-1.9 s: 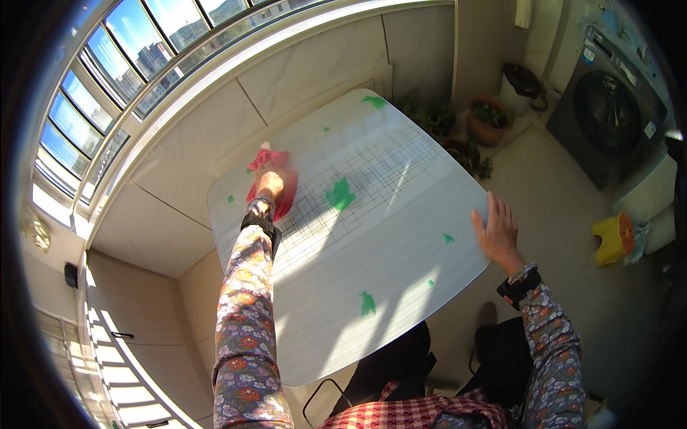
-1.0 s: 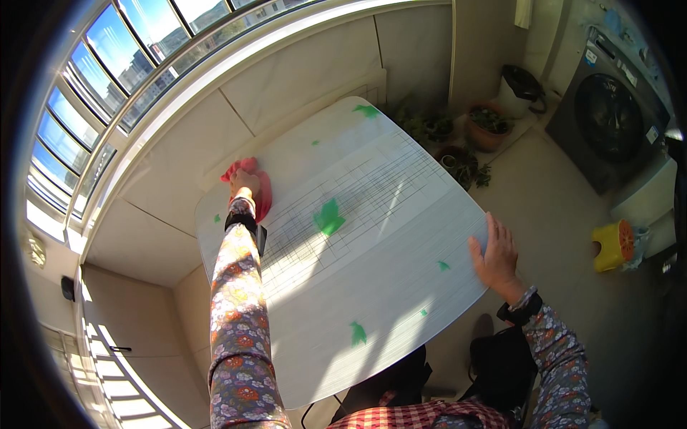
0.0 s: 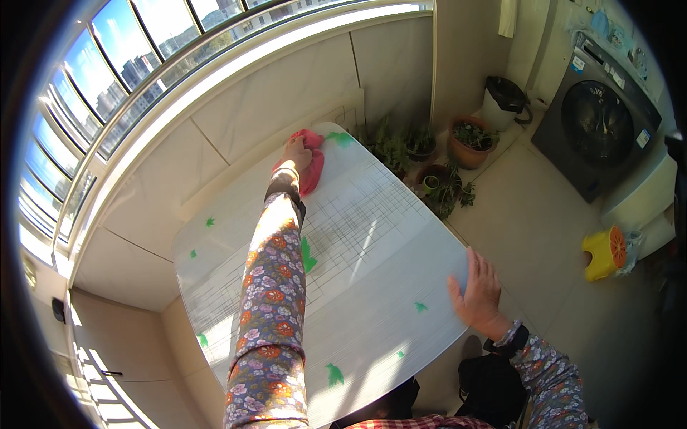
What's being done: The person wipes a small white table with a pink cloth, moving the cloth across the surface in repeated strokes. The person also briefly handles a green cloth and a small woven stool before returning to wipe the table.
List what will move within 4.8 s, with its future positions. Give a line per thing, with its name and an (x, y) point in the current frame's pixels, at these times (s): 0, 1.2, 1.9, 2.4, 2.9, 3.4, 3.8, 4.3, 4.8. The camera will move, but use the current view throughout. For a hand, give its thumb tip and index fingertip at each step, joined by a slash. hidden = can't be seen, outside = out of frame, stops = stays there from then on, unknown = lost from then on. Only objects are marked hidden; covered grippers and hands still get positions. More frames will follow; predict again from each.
pink cloth: (306, 157) (217, 289) (449, 263) (280, 372) (403, 310) (389, 330) (250, 380) (296, 323) (339, 303)
left hand: (306, 150)/(302, 136) (224, 283)/(218, 268) (456, 276)/(458, 251) (280, 377)/(275, 355) (410, 319)/(412, 292) (379, 339)/(394, 314) (234, 381)/(229, 364) (258, 336)/(244, 319) (372, 308)/(352, 284)
right hand: (451, 281)/(473, 248) (460, 271)/(481, 244) (478, 282)/(482, 261) (471, 291)/(476, 267) (472, 277)/(475, 258) (474, 283)/(477, 260) (467, 285)/(470, 262) stops

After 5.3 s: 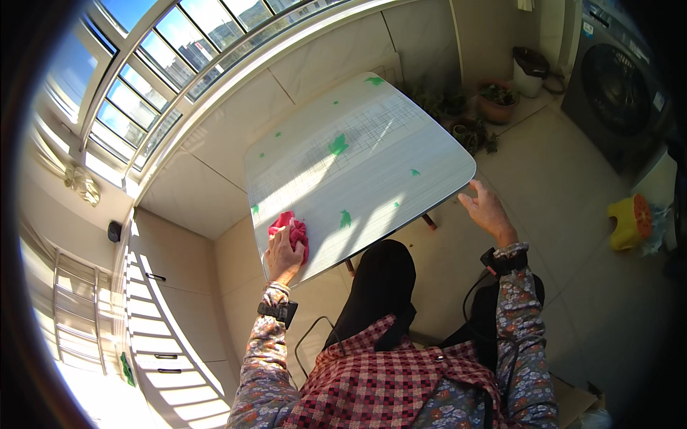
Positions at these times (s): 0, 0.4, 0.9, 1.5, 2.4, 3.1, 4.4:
pink cloth: (289, 234) (346, 211) (338, 208) (376, 174) (312, 242) (450, 154) (436, 168)
left hand: (303, 242)/(294, 224) (362, 226)/(355, 207) (346, 222)/(341, 203) (391, 186)/(384, 172) (319, 266)/(320, 241) (463, 175)/(464, 155) (443, 189)/(450, 166)
right hand: (460, 196)/(470, 182) (459, 194)/(468, 181) (457, 194)/(465, 180) (453, 190)/(461, 180) (452, 188)/(461, 178) (475, 168)/(483, 158) (473, 172)/(480, 160)

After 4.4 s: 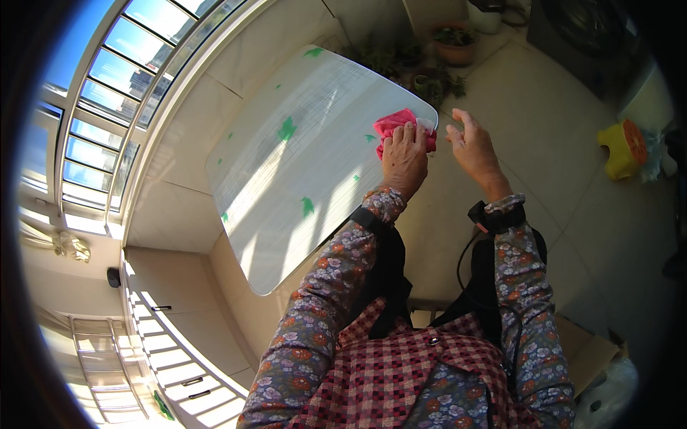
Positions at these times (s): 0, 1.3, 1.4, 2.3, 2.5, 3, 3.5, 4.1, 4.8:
pink cloth: (404, 131) (326, 216) (300, 243) (243, 255) (233, 229) (230, 214) (288, 236) (244, 183) (299, 125)
left hand: (418, 153)/(420, 126) (337, 242)/(333, 220) (312, 265)/(306, 242) (244, 245)/(243, 242) (235, 220)/(234, 218) (230, 205)/(224, 206) (309, 251)/(296, 224) (256, 168)/(246, 169) (309, 126)/(301, 116)
right hand: (448, 127)/(454, 111) (437, 139)/(443, 125) (438, 141)/(443, 126) (441, 138)/(452, 120) (443, 140)/(456, 117) (446, 144)/(463, 117) (441, 143)/(460, 117) (437, 145)/(457, 117) (437, 148)/(456, 123)

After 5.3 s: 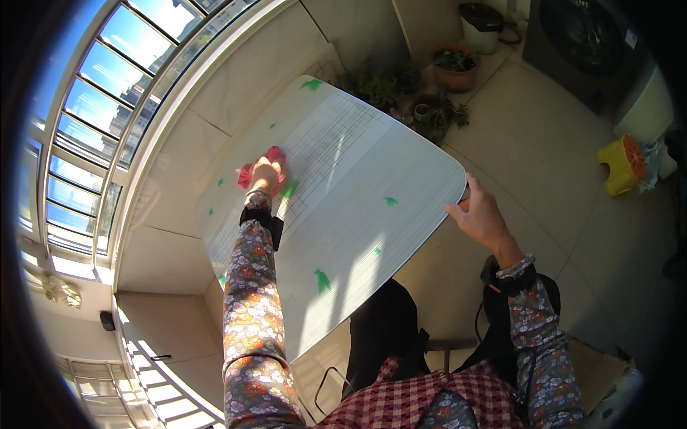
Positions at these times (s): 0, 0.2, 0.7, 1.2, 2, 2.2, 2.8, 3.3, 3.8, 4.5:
pink cloth: (264, 172) (372, 124) (352, 106) (412, 150) (400, 152) (425, 167) (317, 284) (312, 293) (278, 328) (263, 329)
left hand: (280, 161)/(270, 163) (390, 133)/(383, 115) (363, 105)/(354, 97) (438, 167)/(432, 153) (430, 159)/(422, 147) (446, 190)/(453, 168) (335, 307)/(336, 282) (343, 304)/(334, 284) (309, 337)/(290, 320) (286, 339)/(267, 327)
right hand: (446, 207)/(461, 180) (445, 209)/(461, 182) (438, 216)/(456, 188) (440, 214)/(454, 200) (456, 215)/(468, 211) (457, 212)/(468, 207) (460, 212)/(470, 208) (460, 214)/(469, 208) (457, 210)/(466, 205) (461, 130)/(460, 124)

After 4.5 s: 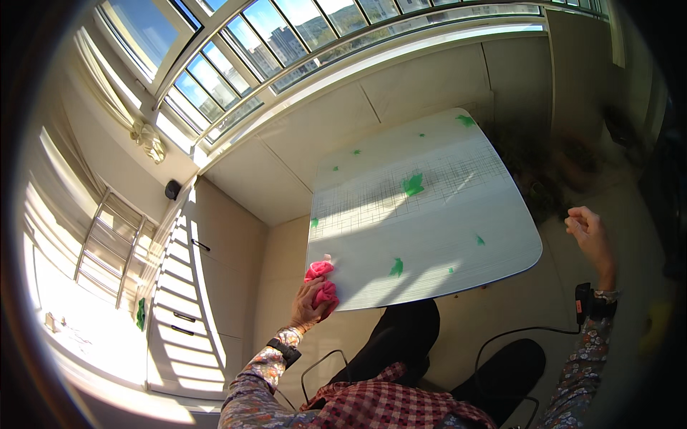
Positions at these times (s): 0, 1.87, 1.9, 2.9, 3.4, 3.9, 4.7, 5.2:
pink cloth: (321, 282) (375, 264) (384, 268) (336, 271) (340, 276) (350, 282) (346, 224) (377, 260)
left hand: (333, 301)/(325, 282) (325, 263)/(331, 257) (324, 263)/(329, 258) (315, 269)/(321, 267) (287, 273)/(294, 268) (303, 278)/(308, 276) (288, 253)/(285, 243) (333, 284)/(326, 283)
right hand: (568, 218)/(569, 214) (398, 203)/(400, 211) (402, 206)/(410, 207) (346, 251)/(356, 247) (393, 253)/(387, 244) (395, 276)/(409, 271) (413, 205)/(426, 189) (444, 273)/(453, 245)

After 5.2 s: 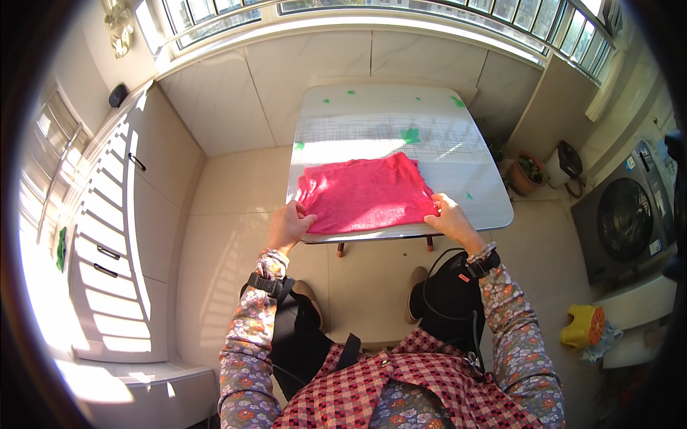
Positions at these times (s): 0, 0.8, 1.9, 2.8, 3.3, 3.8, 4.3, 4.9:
pink cloth: (364, 195) (364, 203) (363, 206) (359, 183) (376, 181) (389, 181) (383, 184) (371, 182)
left hand: (311, 215)/(301, 212) (299, 207)/(292, 205) (304, 176)/(301, 175) (293, 213)/(293, 210) (319, 171)/(321, 167) (375, 211)/(385, 201) (349, 241)/(350, 229) (317, 281)/(316, 266)
right hand: (425, 218)/(433, 196) (423, 196)/(429, 194) (409, 174)/(414, 170) (426, 206)/(421, 202) (422, 210)/(418, 210) (421, 213)/(423, 211) (413, 196)/(425, 192) (366, 186)/(374, 177)

